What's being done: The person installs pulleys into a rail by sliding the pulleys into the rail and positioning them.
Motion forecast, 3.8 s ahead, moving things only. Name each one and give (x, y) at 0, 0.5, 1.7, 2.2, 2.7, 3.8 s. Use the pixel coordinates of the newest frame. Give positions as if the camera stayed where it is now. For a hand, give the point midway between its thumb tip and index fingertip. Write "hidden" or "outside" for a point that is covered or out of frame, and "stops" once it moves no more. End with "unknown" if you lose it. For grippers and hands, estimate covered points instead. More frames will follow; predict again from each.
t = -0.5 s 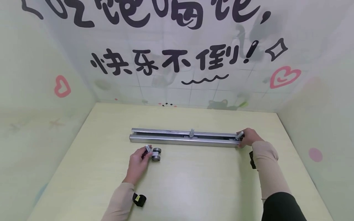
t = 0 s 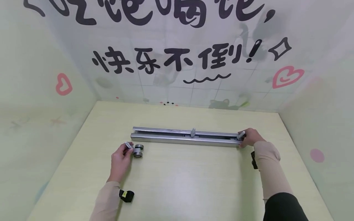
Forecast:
metal four-wheel pulley with bolt: (137, 150) (124, 146) (127, 133) (131, 132) (135, 132) hidden
left hand: (128, 146) (115, 141) (119, 129) (125, 128) (130, 128) unknown

